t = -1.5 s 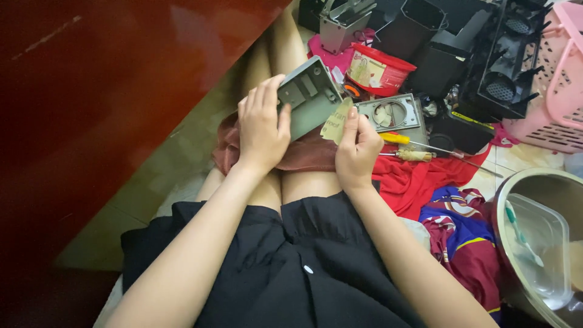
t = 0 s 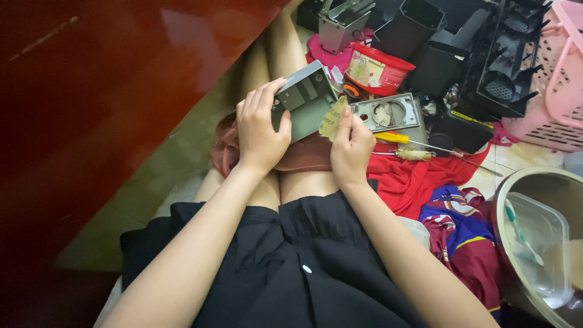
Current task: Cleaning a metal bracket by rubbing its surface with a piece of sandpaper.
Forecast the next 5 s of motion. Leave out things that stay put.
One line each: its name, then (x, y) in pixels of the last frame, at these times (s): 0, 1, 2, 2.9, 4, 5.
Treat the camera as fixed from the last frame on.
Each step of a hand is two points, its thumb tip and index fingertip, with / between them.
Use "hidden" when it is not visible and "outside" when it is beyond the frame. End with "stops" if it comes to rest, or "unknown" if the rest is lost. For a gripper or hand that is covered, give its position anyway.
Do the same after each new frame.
gray metal bracket: (304, 102) (299, 104) (293, 100) stops
tan piece of sandpaper: (333, 118) (319, 125) (318, 124) (347, 106) (334, 105) (332, 108)
left hand: (290, 115)/(288, 82) (283, 101)/(283, 83) (264, 90)/(271, 82) stops
right hand: (347, 109)/(334, 130) (328, 116)/(330, 142) (328, 115)/(331, 143) (343, 111)/(342, 127) (341, 112)/(333, 124) (340, 113)/(332, 128)

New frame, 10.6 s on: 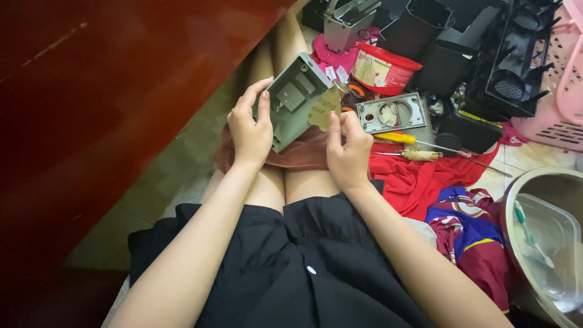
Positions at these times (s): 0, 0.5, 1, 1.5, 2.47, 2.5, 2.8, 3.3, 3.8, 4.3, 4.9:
tan piece of sandpaper: (325, 110) (326, 110) (333, 108) (326, 110) (329, 110) (329, 110) (332, 109) (324, 111) (329, 109) (337, 107) (342, 105)
left hand: (265, 93)/(274, 81) (264, 93)/(274, 81) (264, 93)/(274, 81) (276, 98)/(284, 86) (287, 101)/(290, 88) (287, 101)/(289, 88) (287, 101)/(291, 89) (284, 100)/(289, 88) stops
right hand: (334, 114)/(332, 131) (334, 114)/(332, 131) (341, 114)/(337, 130) (334, 116)/(331, 131) (336, 117)/(334, 133) (338, 116)/(336, 132) (338, 115)/(335, 132) (333, 116)/(331, 133) (337, 115)/(334, 133) (345, 114)/(338, 130) (350, 113)/(342, 130)

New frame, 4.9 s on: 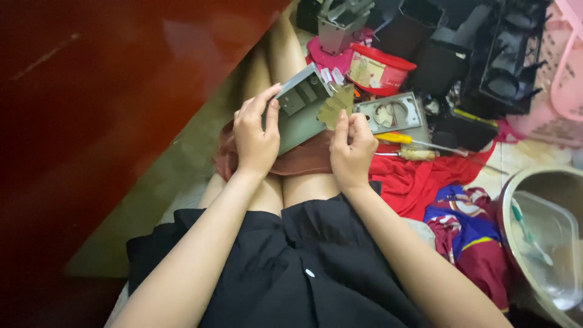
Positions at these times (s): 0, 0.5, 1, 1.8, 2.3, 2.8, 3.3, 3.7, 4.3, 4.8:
gray metal bracket: (299, 108) (299, 110) (299, 107) (299, 106) (301, 104) (293, 102) (288, 98) stops
tan piece of sandpaper: (336, 107) (360, 81) (348, 112) (346, 108) (344, 107) (311, 90) (288, 87) (281, 94) (295, 99) (330, 95)
left hand: (275, 101)/(283, 89) (295, 105)/(302, 95) (298, 103)/(303, 92) (273, 110)/(277, 136) (279, 83)/(287, 94) (280, 112)/(291, 117) (264, 98)/(285, 112) (256, 95)/(276, 112) (259, 99)/(267, 119) (261, 95)/(282, 115)
right hand: (344, 114)/(336, 131) (368, 90)/(350, 108) (357, 116)/(342, 133) (354, 111)/(341, 128) (355, 113)/(339, 130) (318, 91)/(325, 114) (300, 106)/(283, 86) (270, 139)/(274, 101) (275, 134)/(289, 101) (317, 101)/(337, 82)

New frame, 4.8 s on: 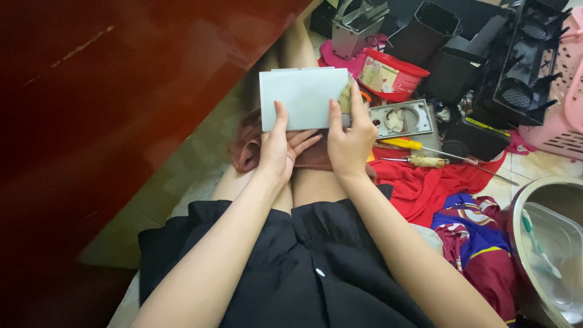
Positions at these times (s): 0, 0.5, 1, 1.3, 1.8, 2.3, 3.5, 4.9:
tan piece of sandpaper: (345, 97) (346, 113) (344, 113) (344, 113) (346, 112) (349, 111) (345, 110) (350, 113)
right hand: (332, 103)/(352, 84) (333, 111)/(352, 89) (327, 111)/(349, 90) (326, 110)/(353, 88) (329, 113)/(358, 93) (334, 111)/(362, 94) (329, 111)/(355, 95) (335, 111)/(359, 98)

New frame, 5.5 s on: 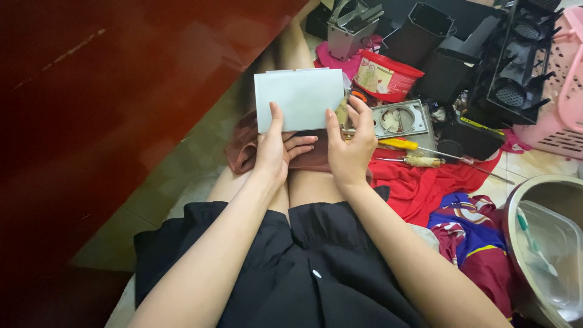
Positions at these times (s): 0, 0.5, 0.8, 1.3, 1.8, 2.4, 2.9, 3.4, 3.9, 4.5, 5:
right hand: (327, 111)/(350, 97) (325, 110)/(348, 97) (326, 111)/(348, 98) (324, 111)/(347, 97) (327, 112)/(346, 94) (322, 115)/(335, 95) (320, 113)/(331, 94) stops

